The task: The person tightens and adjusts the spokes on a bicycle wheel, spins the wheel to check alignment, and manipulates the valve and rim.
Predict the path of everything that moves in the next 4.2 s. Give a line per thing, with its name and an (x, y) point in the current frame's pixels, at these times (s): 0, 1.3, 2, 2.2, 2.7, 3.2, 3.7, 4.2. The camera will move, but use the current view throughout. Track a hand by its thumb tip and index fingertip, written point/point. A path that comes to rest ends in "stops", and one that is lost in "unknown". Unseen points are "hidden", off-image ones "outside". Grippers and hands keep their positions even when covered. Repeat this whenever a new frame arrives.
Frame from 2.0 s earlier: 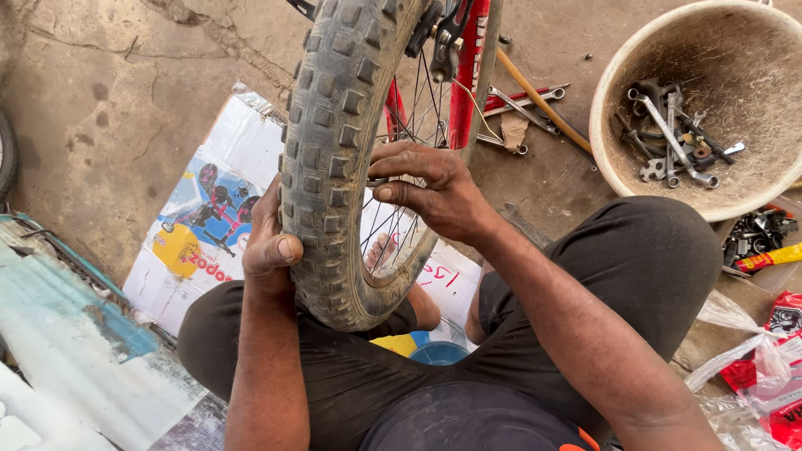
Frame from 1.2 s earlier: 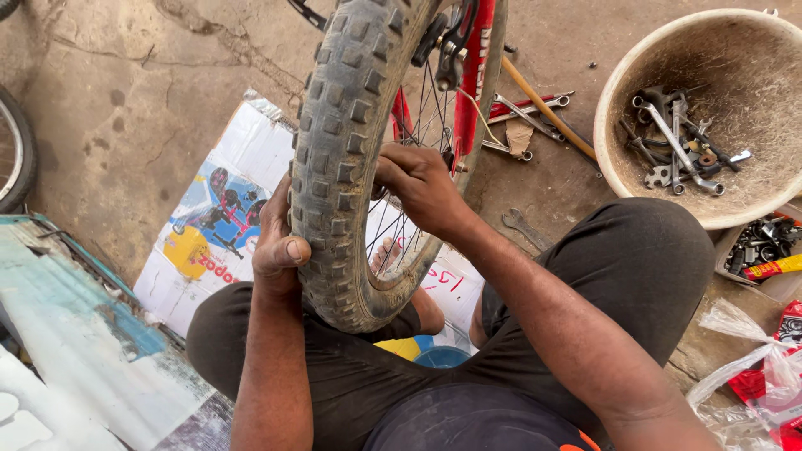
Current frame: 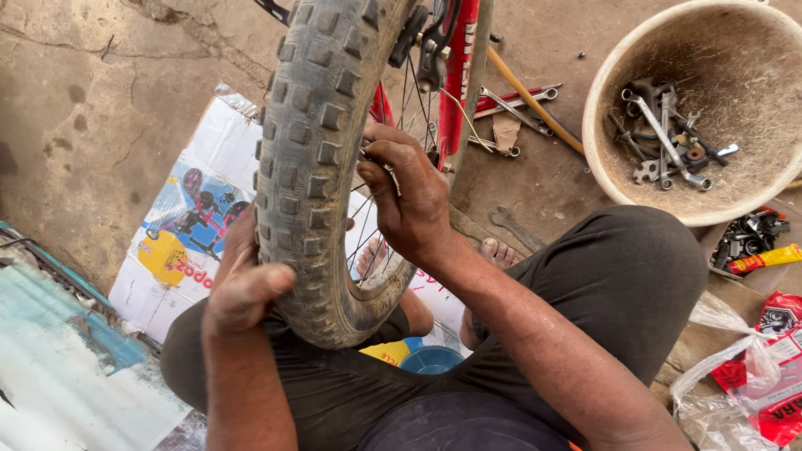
left hand: (284, 270)/(318, 184) (314, 211)/(322, 129) (314, 229)/(325, 146) (306, 231)/(323, 148) (314, 216)/(322, 147) (297, 221)/(322, 149) (294, 219)/(320, 152) (286, 258)/(310, 181)
right hand: (362, 165)/(370, 149) (368, 160)/(357, 125) (356, 183)/(361, 138) (365, 178)/(361, 138) (364, 170)/(356, 149) (371, 178)/(370, 157) (370, 167)/(366, 152) (372, 198)/(363, 191)

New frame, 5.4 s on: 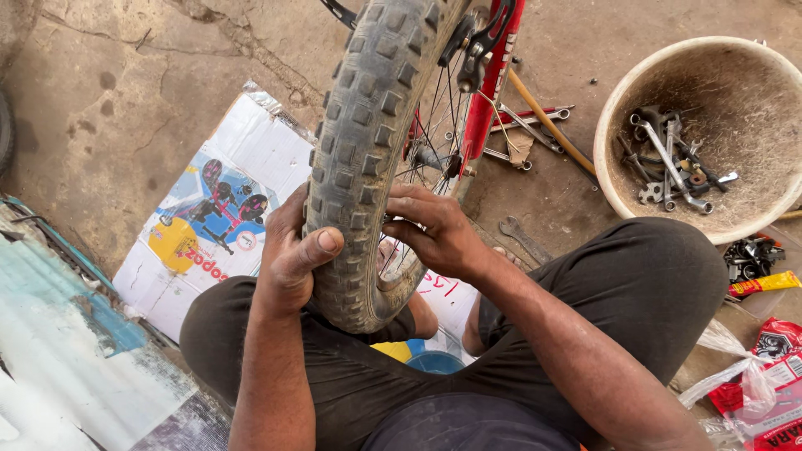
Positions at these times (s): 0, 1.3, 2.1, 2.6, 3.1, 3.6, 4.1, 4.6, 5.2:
right hand: (385, 229)/(375, 206) (385, 218)/(372, 201) (385, 228)/(375, 207) (390, 223)/(377, 206) (388, 224)/(378, 213) (385, 212)/(372, 196) (391, 220)/(385, 207) (389, 220)/(378, 209) (383, 219)/(375, 208)

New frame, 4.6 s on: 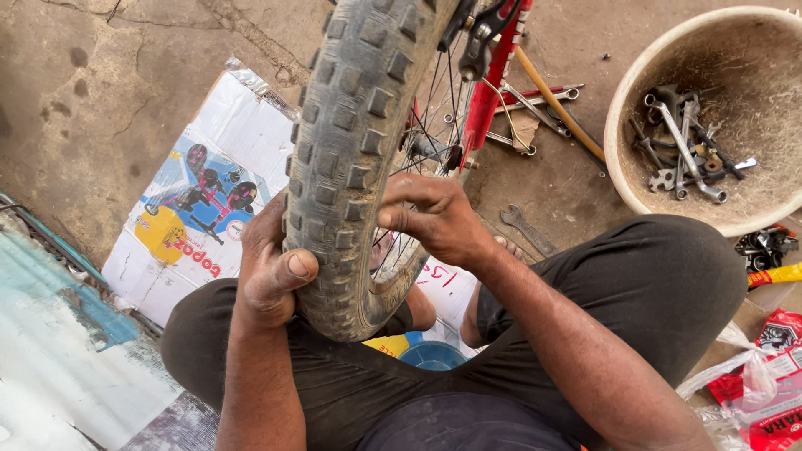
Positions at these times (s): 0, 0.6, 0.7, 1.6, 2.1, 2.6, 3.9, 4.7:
bicycle front wheel with fat knobby tire: (373, 157) (373, 151) (374, 151) (388, 147) (378, 141) (387, 154) (386, 144) (398, 101)
small flat metal wrench: hidden hidden hidden (391, 137) (374, 127) hidden (406, 126) hidden
left hand: (308, 259)/(325, 182) (305, 262)/(322, 181) (307, 260)/(323, 180) (352, 169)/(353, 107) (324, 171)/(331, 95) (336, 157)/(360, 116) (304, 106)/(363, 116) (296, 100)/(369, 99)
right hand: (379, 220)/(367, 207) (373, 217)/(364, 205) (375, 220)/(368, 203) (390, 148)/(386, 118) (384, 142)/(372, 106) (387, 153)/(384, 108) (406, 140)/(416, 129) (635, 112)/(645, 107)

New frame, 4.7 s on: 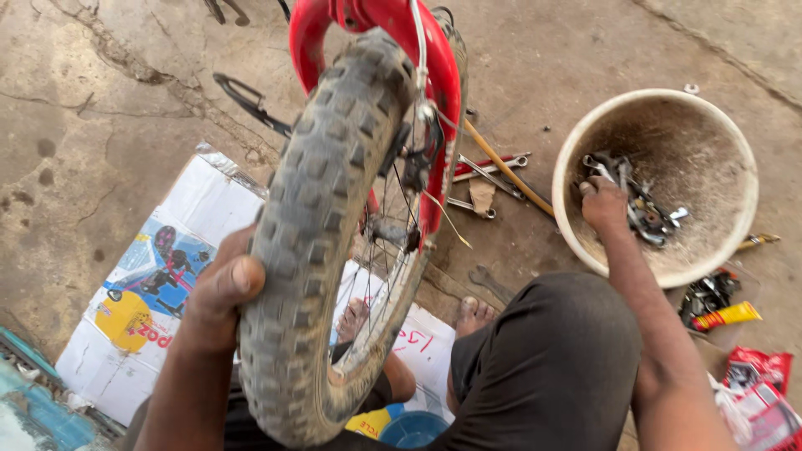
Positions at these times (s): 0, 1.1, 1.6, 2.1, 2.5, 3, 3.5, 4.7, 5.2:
bicycle front wheel with fat knobby tire: (345, 238) (338, 294) (321, 292) (320, 286) (328, 272) (331, 272) (337, 262) (338, 274) (339, 275)
round metal spoke key: hidden (435, 280) (414, 257) (405, 260) hidden hidden hidden hidden hidden
left hand: (244, 271)/(322, 225) (271, 262)/(331, 241) (260, 269)/(330, 236) (256, 271)/(327, 235) (247, 261)/(314, 237) (253, 269)/(314, 232) (252, 267)/(300, 244) (271, 301)/(327, 258) (280, 287)/(329, 261)
right hand: (580, 178)/(589, 173) (452, 280)/(432, 246) (432, 278)/(423, 253) (414, 272)/(409, 234) (348, 263)/(351, 248) (353, 263)/(354, 229) (359, 250)/(344, 221) (342, 285)/(334, 251) (347, 281)/(343, 251)

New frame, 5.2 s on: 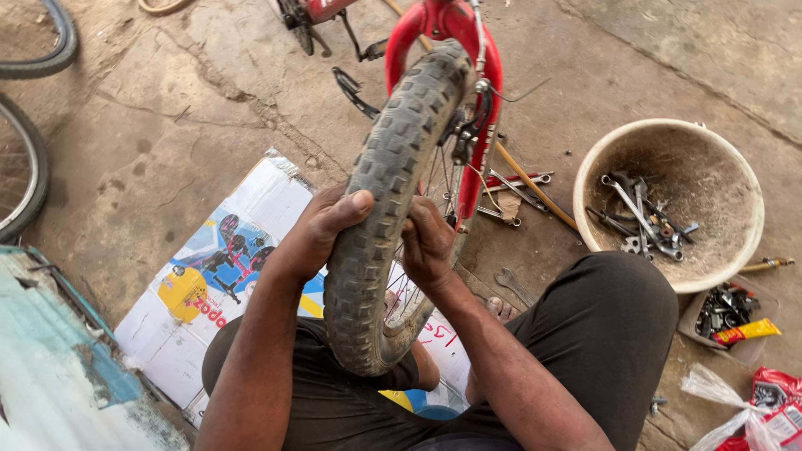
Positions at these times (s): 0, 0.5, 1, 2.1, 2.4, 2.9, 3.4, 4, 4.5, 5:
bicycle front wheel with fat knobby tire: (395, 210) (391, 218) (394, 221) (402, 230) (411, 238) (416, 223) (413, 224) (411, 221) (408, 229) (427, 242)
red bicycle frame and fork: (445, 19) (445, 19) (445, 19) outside (445, 4) outside outside outside outside outside
round metal spoke key: hidden hidden hidden (508, 156) (510, 153) (508, 143) (506, 141) (506, 139) (507, 143) (539, 148)
left hand: (359, 197)/(385, 204) (351, 199)/(383, 203) (351, 202)/(388, 204) (421, 202)/(369, 159) (463, 161)/(390, 134) (393, 371)/(347, 354) (343, 396)/(327, 377) (344, 391)/(328, 374) (320, 352)/(339, 326) (383, 338)/(386, 330)
right hand: (400, 218)/(397, 199) (412, 211)/(413, 195) (417, 212)/(416, 204) (499, 156)/(477, 163) (498, 150)/(482, 153) (498, 142)/(480, 148) (499, 141)/(480, 147) (498, 142)/(478, 149) (499, 147)/(481, 154) (484, 146)/(465, 156)

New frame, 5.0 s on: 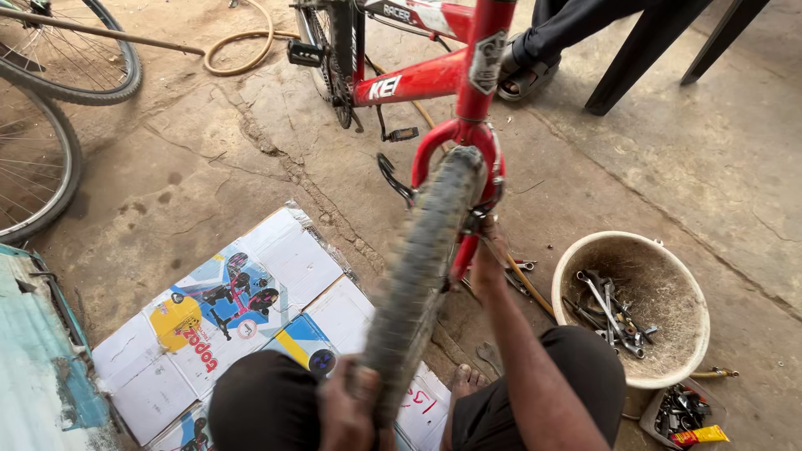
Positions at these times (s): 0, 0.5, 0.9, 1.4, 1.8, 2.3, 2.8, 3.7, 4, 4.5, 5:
bicycle front wheel with fat knobby tire: (424, 288) (502, 283) (476, 259) (450, 267) (453, 271) (424, 236) (429, 234) (443, 238) (427, 241) (413, 234) (416, 245)
red bicycle frame and fork: (470, 94) (503, 90) (481, 67) (480, 75) (469, 81) (438, 80) (436, 81) (445, 86) (448, 86) (421, 81) (424, 94)
round metal spoke key: (530, 228) (558, 237) (583, 246) (515, 190) (593, 264) (699, 367) (651, 346) (596, 322) (577, 339) (542, 369) (474, 412)
left hand: (370, 366)/(370, 363) (441, 237)/(438, 245) (452, 210)/(441, 193) (463, 202)/(439, 188) (457, 204)/(432, 188) (443, 197)/(418, 187) (442, 198)/(417, 184) (448, 199)/(414, 182) (444, 196)/(410, 181) (426, 193)/(391, 178) (425, 195)/(393, 184)
right hand: (486, 217)/(467, 222) (538, 245)/(521, 254) (569, 250)/(560, 269) (456, 208)/(515, 192) (548, 345)/(575, 347) (657, 354)/(660, 346) (629, 282)/(619, 273) (595, 327)/(581, 337) (572, 270)/(593, 263) (499, 359)/(525, 351) (458, 424)/(472, 439)

